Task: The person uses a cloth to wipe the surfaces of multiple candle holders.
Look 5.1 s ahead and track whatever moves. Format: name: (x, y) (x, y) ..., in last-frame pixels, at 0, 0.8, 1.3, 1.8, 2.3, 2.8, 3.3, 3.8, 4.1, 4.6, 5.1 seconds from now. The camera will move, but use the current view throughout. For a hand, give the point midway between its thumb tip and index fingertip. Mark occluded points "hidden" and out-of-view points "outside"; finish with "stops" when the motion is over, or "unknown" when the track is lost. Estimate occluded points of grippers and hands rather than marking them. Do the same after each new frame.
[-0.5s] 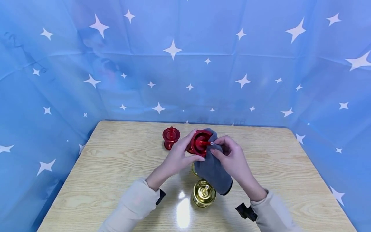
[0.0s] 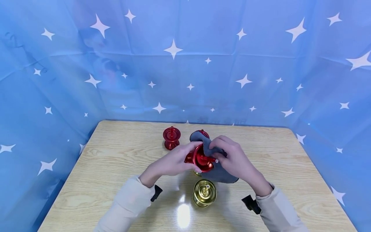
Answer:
red metal candle holder: (199, 159) (198, 144) (199, 142) (198, 160) (201, 150) (201, 151) (196, 141) (202, 143) (204, 141) (205, 142) (205, 144)
left hand: (207, 155) (203, 143) (206, 144) (205, 156) (207, 148) (210, 152) (197, 131) (205, 136) (210, 144) (208, 144) (210, 148)
right hand: (217, 152) (217, 151) (216, 151) (217, 155) (222, 147) (223, 149) (227, 144) (221, 145) (223, 142) (223, 147) (225, 146)

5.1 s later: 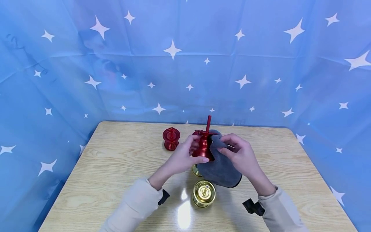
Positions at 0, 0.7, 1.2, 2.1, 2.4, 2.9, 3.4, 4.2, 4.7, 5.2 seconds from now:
red metal candle holder: (205, 144) (208, 144) (206, 145) (205, 148) (207, 147) (201, 149) (205, 151) (194, 149) (154, 130) (146, 137)
dark gray cloth: (221, 164) (220, 164) (222, 164) (222, 163) (222, 165) (220, 166) (221, 166) (219, 163) (246, 150) (254, 161)
left hand: (210, 148) (212, 149) (208, 148) (212, 152) (208, 151) (211, 155) (208, 152) (196, 140) (156, 126) (147, 134)
right hand: (224, 146) (227, 146) (225, 147) (223, 150) (227, 148) (220, 154) (224, 152) (228, 152) (264, 131) (267, 142)

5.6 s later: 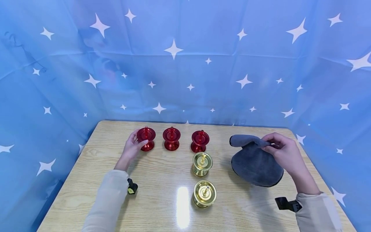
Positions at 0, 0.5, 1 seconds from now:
dark gray cloth: (257, 162) (259, 161) (257, 138)
right hand: (267, 144) (272, 141) (267, 130)

